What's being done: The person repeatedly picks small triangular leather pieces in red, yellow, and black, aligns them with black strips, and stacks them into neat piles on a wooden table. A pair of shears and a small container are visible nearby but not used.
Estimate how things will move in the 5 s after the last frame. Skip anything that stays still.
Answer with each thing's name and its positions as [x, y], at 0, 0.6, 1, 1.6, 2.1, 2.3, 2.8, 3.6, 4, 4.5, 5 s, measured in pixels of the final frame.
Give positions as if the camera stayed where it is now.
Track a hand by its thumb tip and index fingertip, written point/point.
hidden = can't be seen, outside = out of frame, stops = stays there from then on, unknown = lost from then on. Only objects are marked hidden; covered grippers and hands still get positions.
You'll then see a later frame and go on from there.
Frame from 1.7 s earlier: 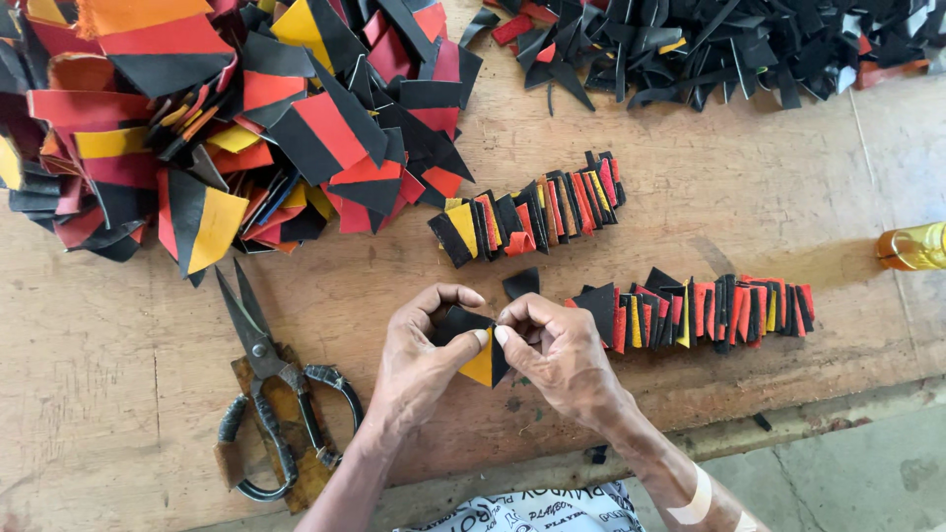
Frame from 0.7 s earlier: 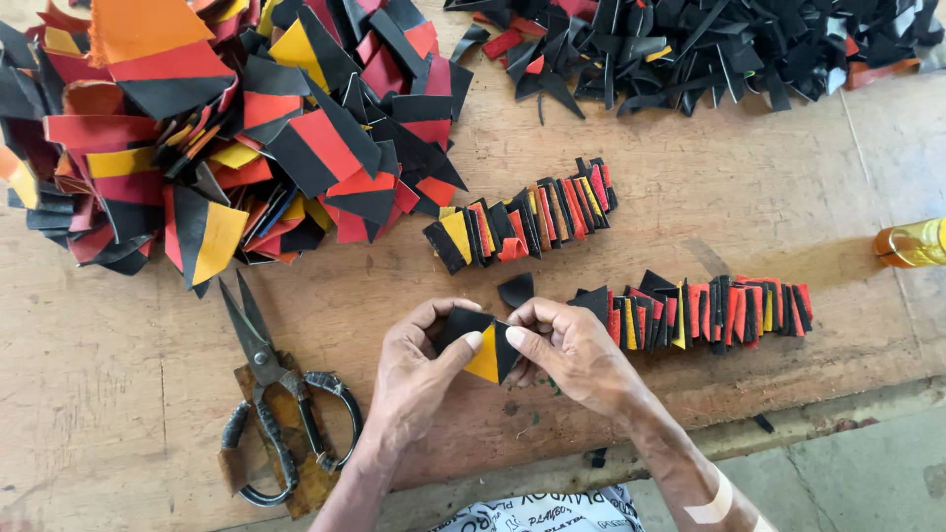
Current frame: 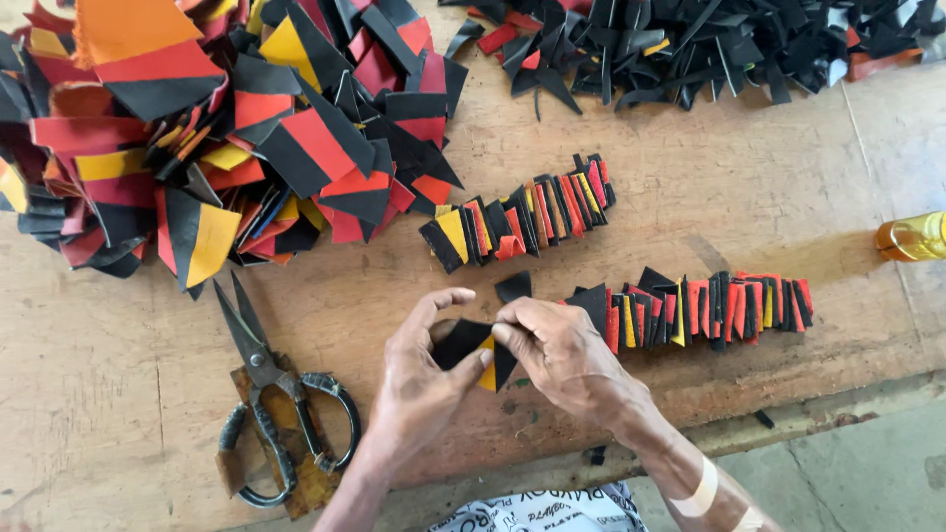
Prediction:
black leather patch with yellow triangle: [479, 356] [479, 354] [483, 368] [467, 355] [373, 223] [368, 223] [357, 223] stops
red and black rectangular leather piece: hidden hidden hidden hidden hidden hidden hidden [632, 197] [696, 179] [583, 262] [527, 251]
left hand: [489, 357]/[471, 296] [484, 349]/[453, 286] [477, 364]/[458, 295] [478, 346]/[464, 295] [382, 171]/[368, 151] [367, 132]/[327, 91] [616, 239]/[613, 151] [605, 220]/[609, 168] [634, 258]/[634, 161] [568, 252]/[575, 218] [518, 242]/[520, 231]
right hand: [496, 334]/[503, 328] [500, 341]/[499, 324] [519, 298]/[522, 291] [519, 359]/[529, 356] [516, 398]/[525, 392] [602, 290]/[605, 283] [618, 198]/[628, 170] [653, 209]/[669, 174] [713, 189]/[732, 160] [607, 254]/[605, 230] [609, 237]/[599, 218]

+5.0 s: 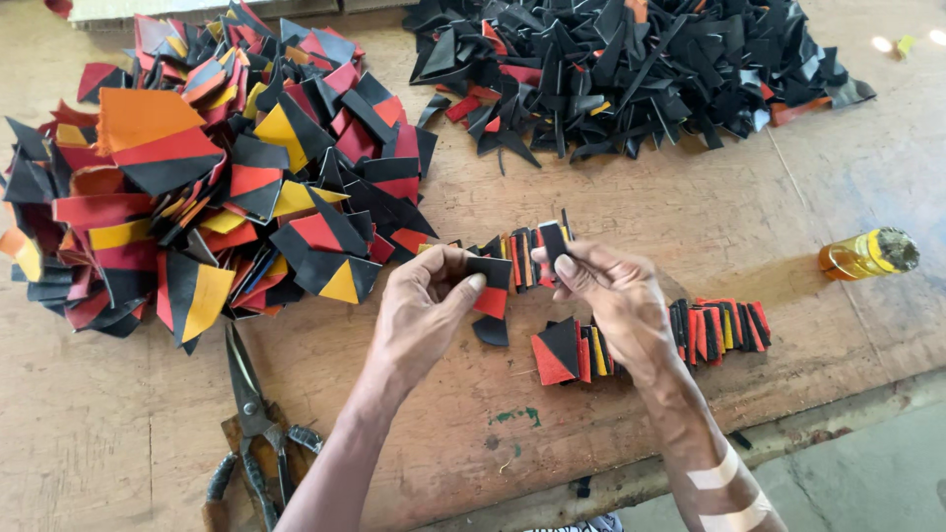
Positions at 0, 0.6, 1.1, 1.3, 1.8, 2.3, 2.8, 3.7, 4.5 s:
red and black rectangular leather piece: [489, 287] [463, 291] [459, 287] [457, 287] [461, 288] [460, 285] [458, 287] [459, 295] [459, 305]
narrow black leather strip: [553, 247] [497, 284] [492, 280] [489, 282] [490, 283] [492, 282] [489, 284] [490, 290] [490, 307]
left hand: [480, 279]/[482, 270] [459, 288]/[462, 265] [469, 297]/[464, 265] [479, 306]/[467, 262] [483, 315]/[454, 241] [479, 311]/[448, 248] [476, 305]/[454, 252] [480, 311]/[469, 274] [481, 312]/[471, 280]
right hand: [558, 270]/[548, 254] [517, 304]/[508, 282] [506, 300]/[500, 279] [505, 301]/[501, 281] [504, 306]/[501, 287] [497, 308]/[494, 289] [495, 313]/[497, 297] [492, 310]/[489, 301] [494, 312]/[496, 307]

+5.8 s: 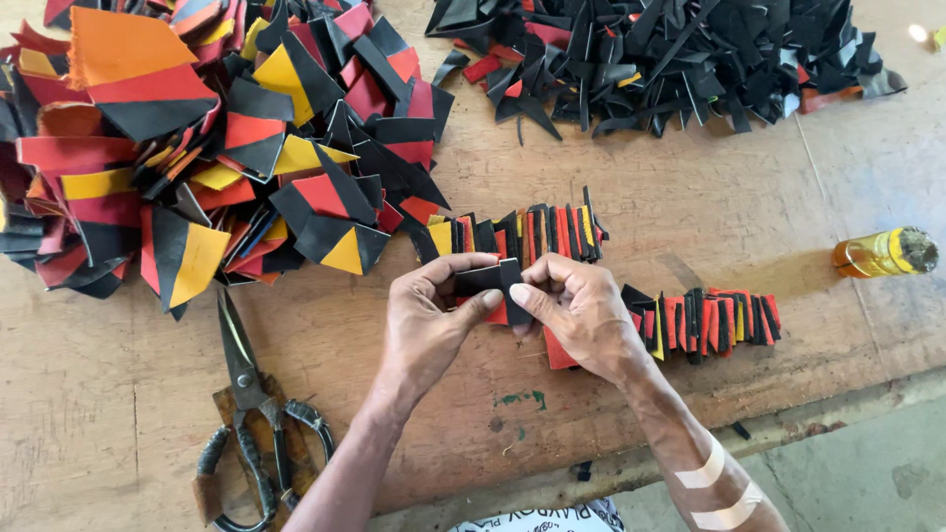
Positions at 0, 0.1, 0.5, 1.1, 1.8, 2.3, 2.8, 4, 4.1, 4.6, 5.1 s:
red and black rectangular leather piece: [479, 291] [479, 292] [486, 288] [404, 252] [308, 210] stops
narrow black leather strip: [513, 288] [513, 289] [520, 282] [429, 240] [322, 190] stops
crimson and black leather piece: hidden hidden hidden hidden [575, 221] [588, 230] [662, 247] [489, 259] [486, 260] [486, 271] [483, 270]
tapered black leather piece: hidden hidden hidden hidden hidden hidden hidden [589, 262] [576, 271] [547, 277] [530, 268]
left hand: [499, 296]/[493, 261] [502, 297]/[497, 266] [434, 246]/[483, 253] [359, 168]/[283, 113] [574, 249]/[580, 181] [566, 253]/[589, 182] [582, 282]/[629, 210] [500, 293]/[494, 283] [496, 290]/[498, 278] [494, 274]/[486, 245] [488, 268]/[486, 249]
right hand: [516, 289]/[515, 294] [512, 290]/[513, 296] [525, 280]/[520, 286] [651, 277]/[647, 267] [588, 237]/[601, 191] [611, 217]/[617, 212] [691, 230]/[691, 200] [601, 243]/[597, 231] [580, 256]/[579, 236] [552, 278]/[558, 255] [532, 301]/[534, 245]

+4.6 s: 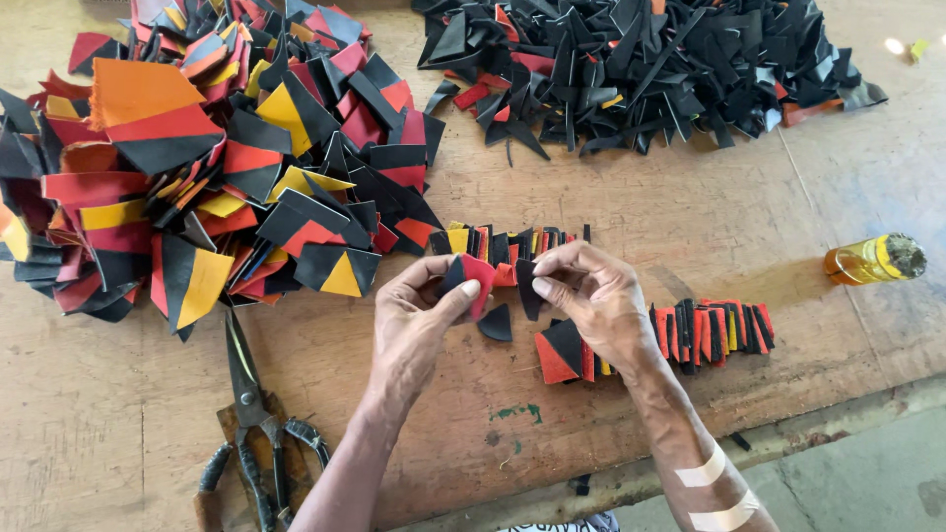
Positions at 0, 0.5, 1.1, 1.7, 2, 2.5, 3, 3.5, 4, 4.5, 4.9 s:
crimson and black leather piece: [469, 282] [467, 282] [464, 282] [467, 280] [469, 278] [468, 278] [468, 278] [472, 284] [479, 297] stops
tapered black leather piece: [529, 287] [510, 278] [503, 275] [505, 275] [505, 274] [509, 278] [506, 276] [509, 280] [513, 296] stops
left hand: [476, 284]/[469, 258] [470, 279]/[469, 261] [486, 298]/[470, 261] [489, 297]/[470, 251] [494, 300]/[467, 238] [487, 304]/[463, 242] [483, 301]/[457, 244] [486, 299]/[468, 253] [488, 302]/[483, 273] stops
right hand: [534, 288]/[538, 265] [513, 309]/[514, 256] [507, 305]/[508, 253] [503, 304]/[507, 253] [503, 308]/[506, 257] [503, 296]/[511, 244] [500, 296]/[507, 249] [506, 292]/[508, 268] [513, 295]/[506, 279] stops

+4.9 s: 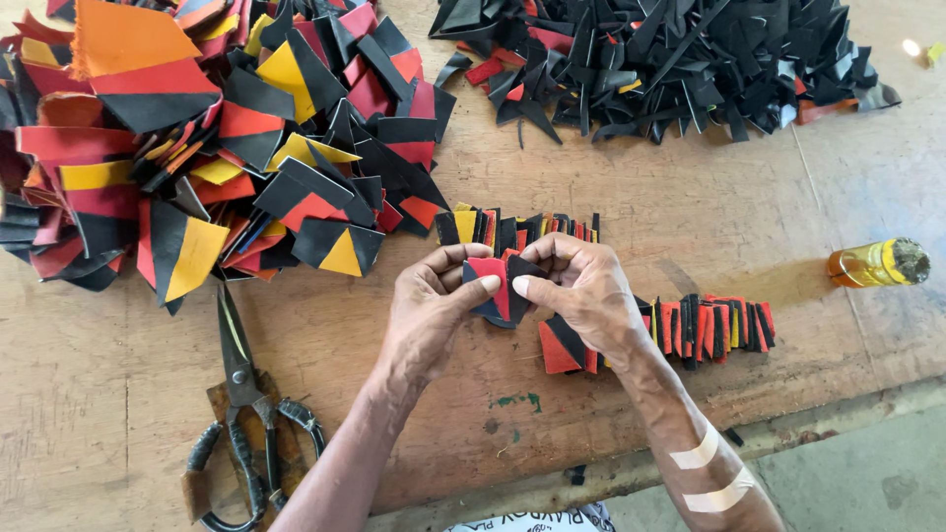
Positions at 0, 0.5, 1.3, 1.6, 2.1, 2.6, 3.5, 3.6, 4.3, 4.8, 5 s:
crimson and black leather piece: [486, 285] [486, 286] [491, 283] [490, 306] [457, 351] [453, 355] [437, 346] [440, 344] [438, 344] [433, 343] [445, 348]
tapered black leather piece: [522, 284] [519, 289] [520, 291] [520, 308] [483, 339] [480, 342] [459, 322] [469, 325] stops
black quarter-round rubbing tool: [501, 322] hidden hidden hidden [528, 316] [486, 366] [469, 348] [475, 361] [454, 355] [453, 356] [472, 364]
left hand: [495, 280]/[490, 248] [502, 287]/[495, 253] [497, 277]/[496, 246] [502, 283]/[498, 258] [451, 382]/[444, 344] [453, 397]/[454, 364] [445, 394]/[442, 378] [443, 390]/[439, 372] stops
right hand: [518, 282]/[519, 265] [520, 282]/[517, 272] [521, 268]/[514, 273] [532, 271]/[528, 273] [521, 330]/[534, 312] [467, 343]/[481, 340] [467, 354]/[478, 346] [459, 353]/[467, 340] [460, 357]/[465, 349] [450, 358]/[459, 349] [444, 347]/[451, 337]

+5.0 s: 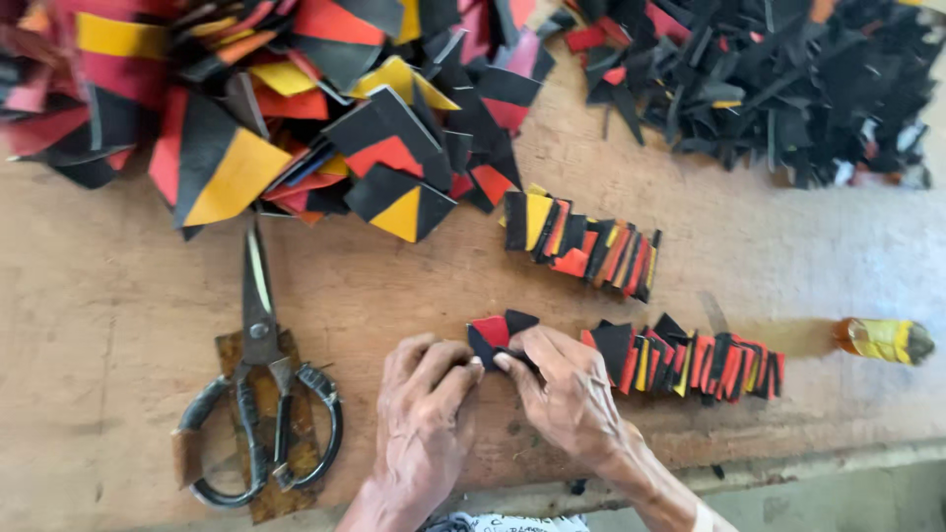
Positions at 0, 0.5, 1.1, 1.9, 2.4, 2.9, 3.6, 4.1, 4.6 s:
crimson and black leather piece: [488, 338] [487, 338] [496, 343] [485, 345] [484, 369] [508, 367] [493, 360] [499, 362] [503, 370]
tapered black leather piece: [519, 322] [515, 319] [528, 340] [504, 318] [473, 340] [478, 361] [468, 350] [473, 352] [477, 361]
black quarter-round rubbing tool: [519, 362] [515, 352] [572, 323] [558, 356] [550, 345] [525, 387] [509, 345] [527, 365] [539, 350]
left hand: [471, 384]/[476, 362] [474, 385]/[480, 367] [466, 359]/[467, 327] [473, 336]/[459, 319] [454, 368]/[445, 353] [497, 397]/[493, 371] [480, 399]/[485, 368] [482, 396]/[484, 368] [489, 387]/[470, 337]
right hand: [485, 336]/[495, 327] [489, 337]/[506, 337] [576, 317]/[583, 320] [529, 390]/[530, 359] [546, 352]/[561, 332] [512, 374]/[526, 365] [506, 354]/[521, 352] [495, 343]/[509, 338] [517, 349]/[532, 346]

